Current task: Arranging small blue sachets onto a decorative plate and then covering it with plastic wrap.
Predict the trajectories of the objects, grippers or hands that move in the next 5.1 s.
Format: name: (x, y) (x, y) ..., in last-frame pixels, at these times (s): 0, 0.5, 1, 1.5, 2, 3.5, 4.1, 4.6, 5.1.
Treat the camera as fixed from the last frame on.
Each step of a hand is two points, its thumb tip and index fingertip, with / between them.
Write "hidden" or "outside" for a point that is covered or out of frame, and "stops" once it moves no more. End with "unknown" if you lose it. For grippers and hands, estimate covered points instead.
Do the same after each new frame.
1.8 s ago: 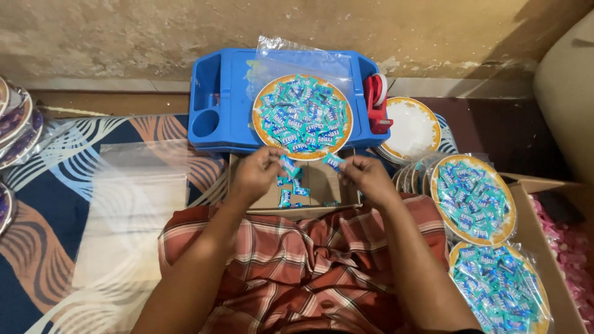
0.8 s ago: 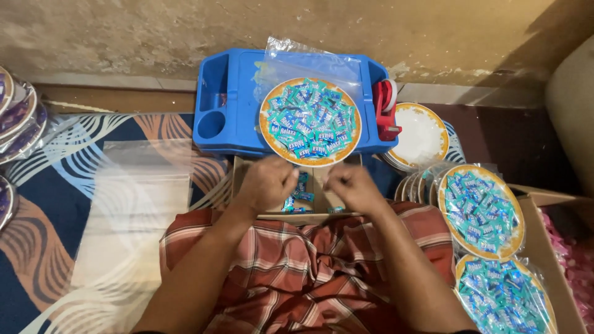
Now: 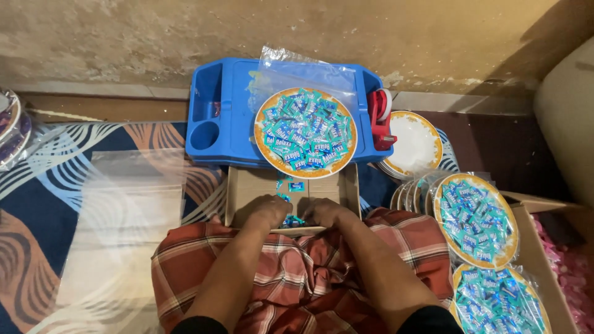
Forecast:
orange-rimmed plate of blue sachets: (305, 133) (305, 133) (305, 133) (305, 133) (305, 133) (309, 130) (304, 125) (299, 122) (301, 120)
clear plastic bag: (306, 93) (306, 93) (306, 93) (306, 93) (306, 93) (307, 94) (298, 101) (294, 104) (300, 107)
small blue sachet: hidden (292, 186) (282, 156) hidden hidden hidden hidden hidden hidden
small blue sachet: hidden (326, 190) (327, 158) hidden hidden hidden hidden hidden hidden
left hand: (284, 212)/(282, 216) (289, 191)/(288, 189) (280, 157)/(280, 152) (285, 155)/(283, 144) (274, 150)/(274, 136) (258, 130)/(258, 125) (262, 158)/(261, 160) (280, 163)/(267, 152) (291, 153)/(277, 148)
right hand: (309, 223)/(300, 217) (332, 191)/(330, 186) (330, 165)/(331, 158) (319, 161)/(315, 157) (284, 178)/(286, 149) (337, 161)/(344, 149) (320, 159)/(331, 150) (351, 150)/(372, 143) (338, 171)/(335, 183)

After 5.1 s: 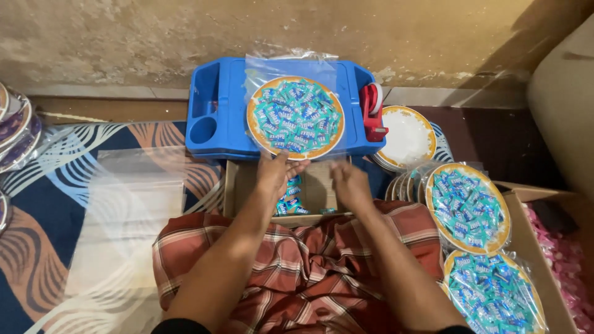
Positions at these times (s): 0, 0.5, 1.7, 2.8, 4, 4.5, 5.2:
orange-rimmed plate of blue sachets: (295, 118) (295, 118) (297, 111) (295, 117) (294, 119) (293, 126) (336, 149)
clear plastic bag: (293, 106) (297, 114) (296, 134) (299, 142) (294, 134) (292, 125) (335, 142)
left hand: (286, 149)/(274, 146) (266, 160)/(270, 168) (265, 215)/(259, 224) (261, 170)/(268, 180) (261, 150)/(266, 157) (255, 159)/(256, 154) (281, 155)/(285, 148)
right hand: (331, 166)/(330, 178) (314, 173)/(317, 158) (311, 147)/(333, 138) (310, 153)/(330, 142) (332, 142)/(337, 143) (324, 148)/(329, 144) (376, 188)/(390, 158)

